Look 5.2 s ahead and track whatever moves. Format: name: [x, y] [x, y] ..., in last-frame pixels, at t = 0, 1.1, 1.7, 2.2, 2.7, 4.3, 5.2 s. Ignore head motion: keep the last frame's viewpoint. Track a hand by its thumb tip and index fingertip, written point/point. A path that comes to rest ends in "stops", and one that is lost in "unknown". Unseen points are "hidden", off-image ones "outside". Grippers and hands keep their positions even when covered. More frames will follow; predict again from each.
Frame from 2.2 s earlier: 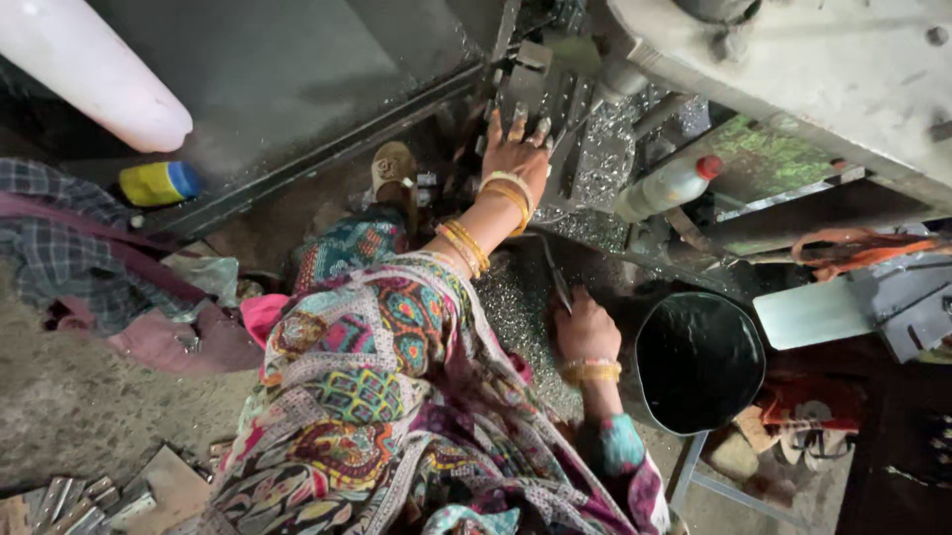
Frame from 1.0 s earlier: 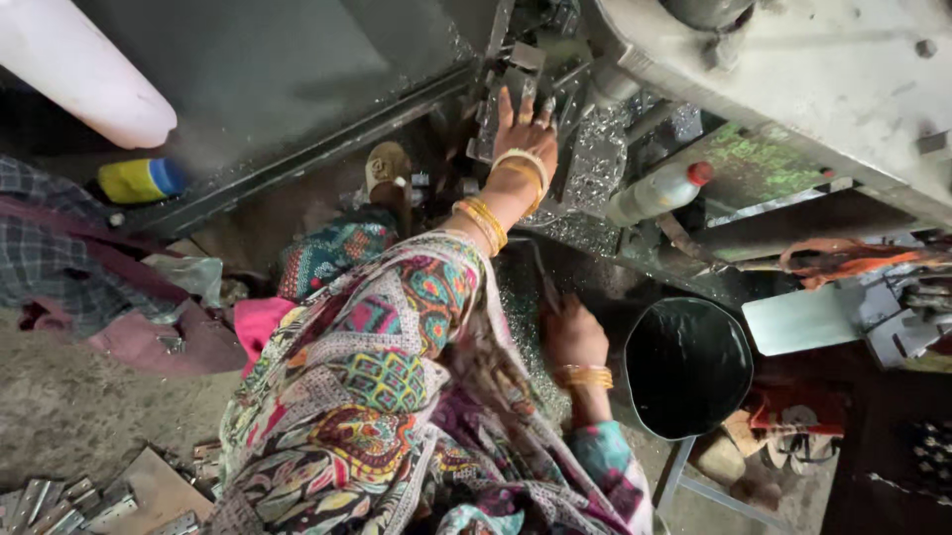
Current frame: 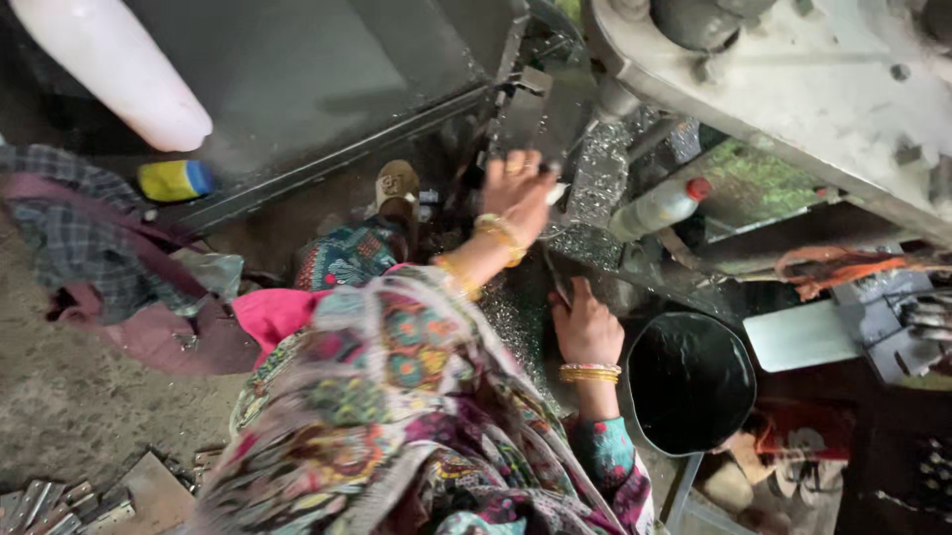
large pale pink plastic bottle: [116, 68] [116, 68] [116, 68] [116, 68] [144, 68] [296, 83] [199, 56]
bent metal lever handle: [558, 282] [544, 308] [569, 288] [598, 261] stops
steel hinge: hidden hidden hidden hidden hidden [212, 120] [271, 27]
left hand: [540, 191]/[551, 171] [545, 172]/[551, 145] [542, 147]/[540, 120] [295, 122]/[279, 101] [172, 125]/[111, 129] [353, 159]/[323, 137] [275, 108]/[181, 72]
right hand: [556, 296]/[580, 275] [542, 334]/[546, 332] [565, 309]/[588, 286] [479, 319]/[474, 316] [450, 337]/[424, 314] [233, 120]/[226, 100] [273, 27]/[270, 5]

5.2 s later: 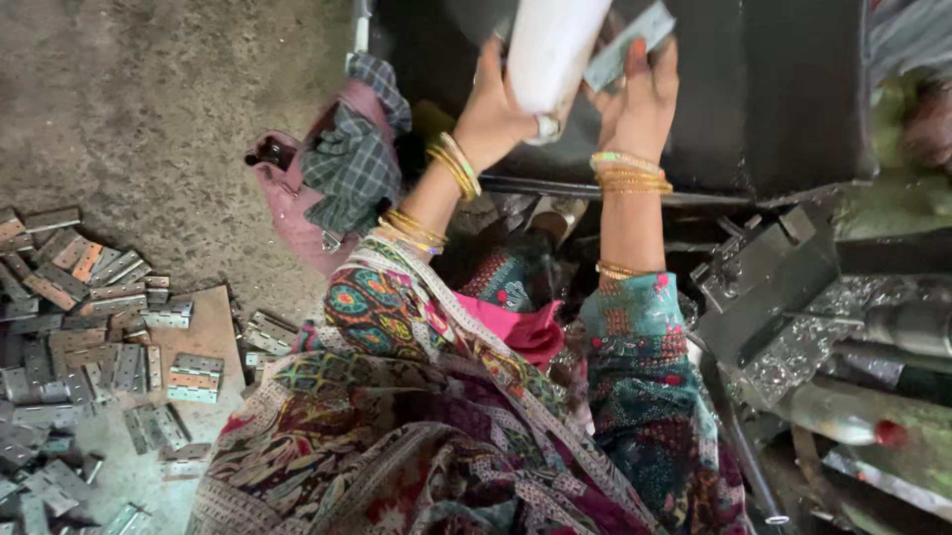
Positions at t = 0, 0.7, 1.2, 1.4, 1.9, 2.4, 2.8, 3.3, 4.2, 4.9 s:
large pale pink plastic bottle: [556, 42] [480, 40] [524, 67] [545, 43] stops
bent metal lever handle: [735, 438] [735, 438] [735, 438] [735, 438] [735, 438] [706, 435] [630, 420] [625, 415] [652, 420] [711, 437]
steel hinge: [628, 46] [649, 284] [633, 332] [671, 335] [703, 383] [735, 306] [736, 289] [745, 289] [740, 274] [740, 298]
left hand: [560, 117]/[503, 23] [485, 68]/outside [597, 106]/[529, 42] [686, 266]/[672, 218] [708, 346]/[714, 328] [731, 357]/[748, 336] [754, 348]/[770, 323] [755, 340]/[778, 320] [771, 331]/[792, 307] [742, 353]/[753, 340]
right hand: [634, 52]/[642, 23] [649, 292]/[646, 289] [624, 345]/[618, 332] [658, 353]/[658, 329] [755, 407]/[774, 387] [704, 466]/[727, 455] [623, 445]/[637, 446] [619, 438]/[624, 438] [648, 449]/[667, 450] [745, 452]/[753, 461]

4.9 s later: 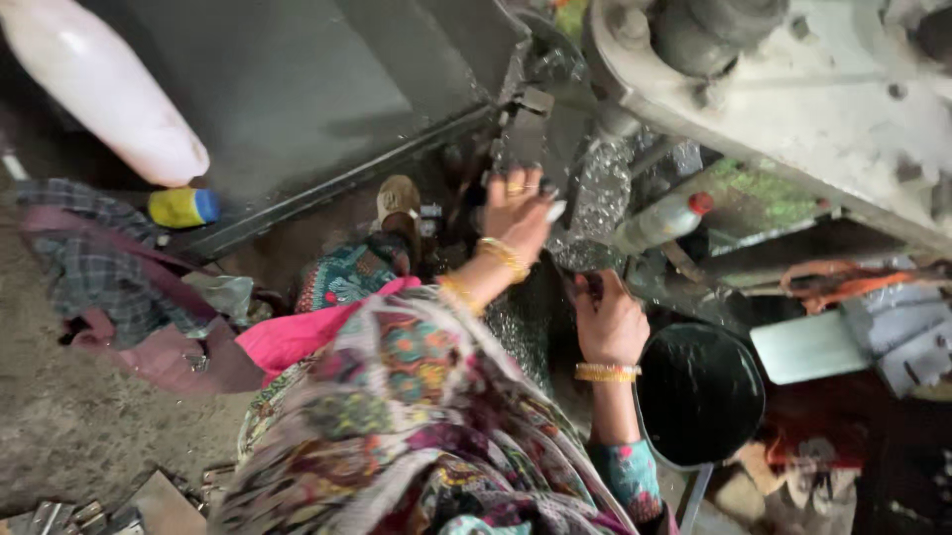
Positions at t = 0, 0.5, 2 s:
bent metal lever handle: [568, 285] [538, 322] [560, 301]
steel hinge: [509, 172] [501, 170] [506, 146]
left hand: [541, 209]/[546, 194] [550, 203]/[547, 173] [555, 154]/[550, 137]
right hand: [575, 276]/[594, 279] [538, 344]/[548, 334] [561, 322]/[577, 306]

